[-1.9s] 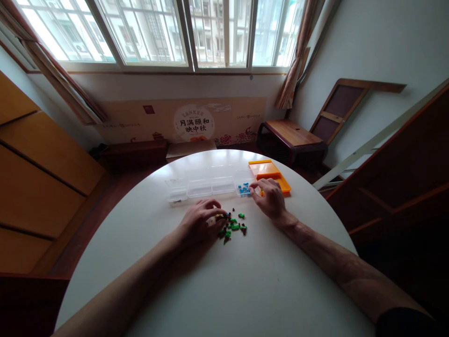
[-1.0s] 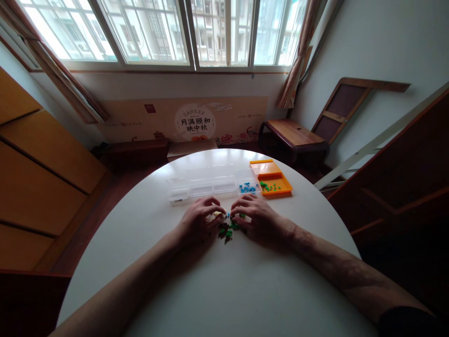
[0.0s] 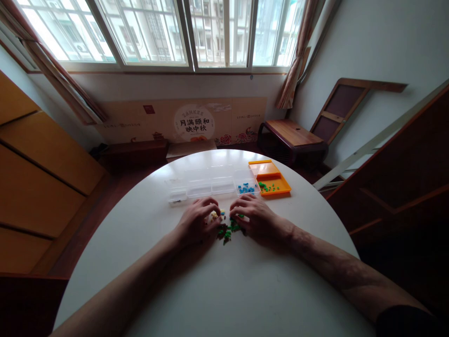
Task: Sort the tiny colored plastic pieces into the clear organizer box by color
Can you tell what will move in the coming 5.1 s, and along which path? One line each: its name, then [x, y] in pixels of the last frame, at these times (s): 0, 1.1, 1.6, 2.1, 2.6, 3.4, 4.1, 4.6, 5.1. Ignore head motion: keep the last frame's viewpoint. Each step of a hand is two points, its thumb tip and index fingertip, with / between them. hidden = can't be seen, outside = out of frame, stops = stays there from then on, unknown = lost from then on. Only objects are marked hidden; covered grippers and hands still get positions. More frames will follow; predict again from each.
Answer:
tiny blue plastic piece: hidden hidden hidden hidden hidden [232, 216] [249, 189] hidden hidden
right hand: [234, 217]/[232, 219] [235, 220]/[236, 219] [235, 219]/[237, 220] [234, 221]/[236, 221] [235, 221]/[235, 222] [233, 221]/[234, 222] [249, 190]/[249, 191] [245, 196]/[242, 196] [229, 219]/[227, 216]

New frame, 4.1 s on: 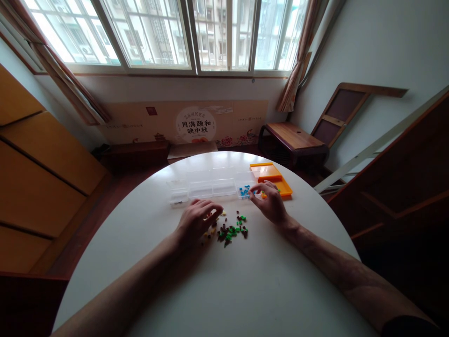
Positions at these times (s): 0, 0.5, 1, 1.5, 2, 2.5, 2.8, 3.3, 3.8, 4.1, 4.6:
tiny blue plastic piece: hidden [222, 211] [227, 218] [235, 208] [252, 191] hidden hidden hidden hidden hidden hidden
left hand: [220, 212]/[220, 214] [221, 213]/[218, 212] [225, 221]/[222, 219] [221, 214]/[218, 214] [208, 207]/[206, 210] [202, 241]/[207, 214] [193, 240]/[200, 212] [204, 241]/[206, 217] [216, 237]/[212, 220] [216, 235]/[213, 215] [216, 235]/[213, 220]
right hand: [250, 192]/[251, 193] [246, 199]/[244, 199] [231, 221]/[229, 218] [238, 209]/[238, 210] [252, 192]/[254, 193] [242, 216]/[241, 213] [244, 238]/[239, 213] [243, 237]/[239, 220] [238, 229]/[235, 220] [240, 226]/[235, 221] [240, 225]/[236, 223]

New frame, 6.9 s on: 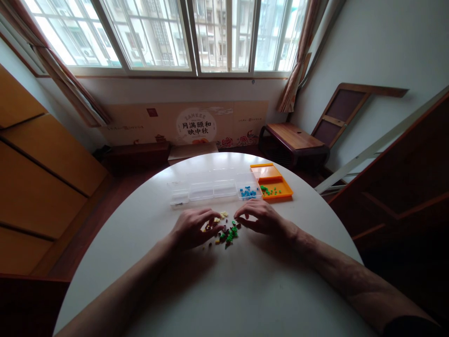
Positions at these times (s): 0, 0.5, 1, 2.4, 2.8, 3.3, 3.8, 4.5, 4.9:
tiny brown plastic piece: hidden [230, 223] [219, 209] [214, 192] [220, 191] [219, 192] [219, 192] hidden hidden
tiny brown plastic piece: hidden hidden hidden [236, 223] [238, 213] [236, 213] [231, 203] [224, 201] [225, 200]
left hand: [221, 226]/[219, 221] [229, 228]/[228, 223] [216, 213]/[216, 213] [212, 193]/[211, 196] [220, 192]/[220, 192] [234, 214]/[232, 209] [228, 204]/[228, 204] [222, 195]/[221, 195] [225, 201]/[224, 203]
right hand: [238, 222]/[237, 221] [234, 225]/[234, 225] [237, 225]/[236, 223] [239, 226]/[239, 227] [241, 217]/[240, 218] [241, 214]/[241, 214] [241, 214]/[242, 212] [244, 211]/[243, 212] [244, 211]/[243, 213]

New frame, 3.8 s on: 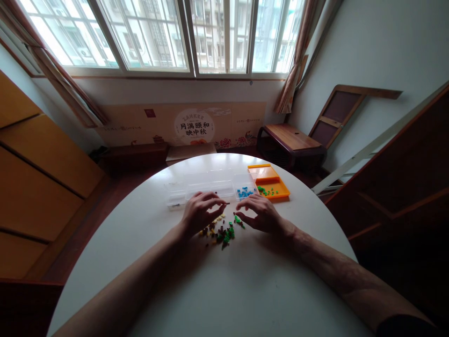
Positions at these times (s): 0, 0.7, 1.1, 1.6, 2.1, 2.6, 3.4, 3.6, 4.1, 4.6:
tiny brown plastic piece: [215, 193] hidden hidden hidden [220, 198] [221, 201] [217, 201] stops
tiny brown plastic piece: [227, 203] [221, 202] [222, 201] [219, 193] hidden hidden [220, 201] stops
left hand: [224, 205]/[224, 205] [219, 195]/[218, 195] [222, 201]/[221, 203] [216, 192]/[217, 192] [218, 199]/[219, 203] [219, 201]/[220, 204] [225, 214]/[222, 213] [222, 225]/[221, 222] [222, 232]/[223, 230] [216, 214]/[218, 214]
right hand: [237, 214]/[239, 212] [241, 211]/[240, 212] [241, 211]/[240, 213] [241, 213]/[238, 214] [241, 211]/[240, 214] [245, 200]/[244, 201] [241, 222]/[240, 220] [242, 225]/[242, 222] [240, 224]/[242, 223] [239, 219]/[240, 220]

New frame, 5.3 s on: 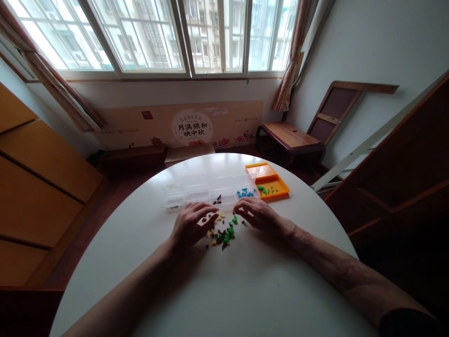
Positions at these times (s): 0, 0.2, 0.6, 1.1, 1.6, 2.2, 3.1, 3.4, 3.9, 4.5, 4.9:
tiny brown plastic piece: hidden hidden hidden hidden [233, 212] [234, 213] [234, 213] [234, 211] [227, 196] [228, 201] [228, 201]
left hand: [216, 215]/[217, 212] [220, 218]/[220, 214] [225, 222]/[225, 220] [221, 217]/[221, 218] [210, 204]/[212, 204] [215, 213]/[214, 214] [215, 214]/[215, 215] [213, 214]/[214, 215] [206, 206]/[208, 207] [209, 206]/[211, 207] [214, 213]/[215, 212]
right hand: [237, 213]/[236, 214] [235, 215]/[234, 215] [231, 222]/[232, 220] [232, 219]/[235, 217] [236, 215]/[234, 215] [236, 216]/[237, 217] [236, 215]/[237, 216] [236, 212]/[237, 214] [228, 197]/[228, 197] [246, 218]/[246, 218] [245, 222]/[244, 224]

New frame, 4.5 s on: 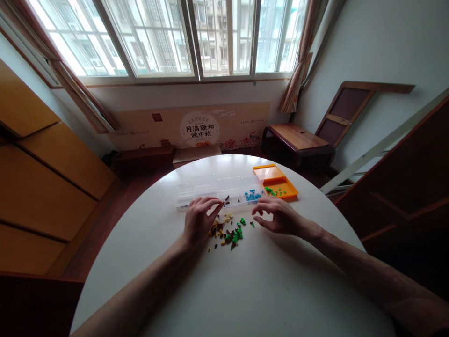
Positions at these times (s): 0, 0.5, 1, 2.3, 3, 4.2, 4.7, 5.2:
tiny dark plastic piece: [251, 223] [252, 222] [237, 196] hidden hidden [237, 195] stops
left hand: [220, 205]/[221, 206] [224, 212]/[225, 212] [225, 215]/[227, 216] [221, 217]/[223, 220] [220, 218]/[222, 220] [227, 225]/[228, 226] [226, 223]/[227, 225] [226, 228]/[230, 229]
right hand: [256, 218]/[256, 218] [255, 222]/[254, 224] [239, 198]/[238, 198] [232, 217]/[229, 218] [232, 218]/[230, 219] [244, 221]/[243, 224] [241, 217]/[240, 220] [245, 200]/[243, 202]

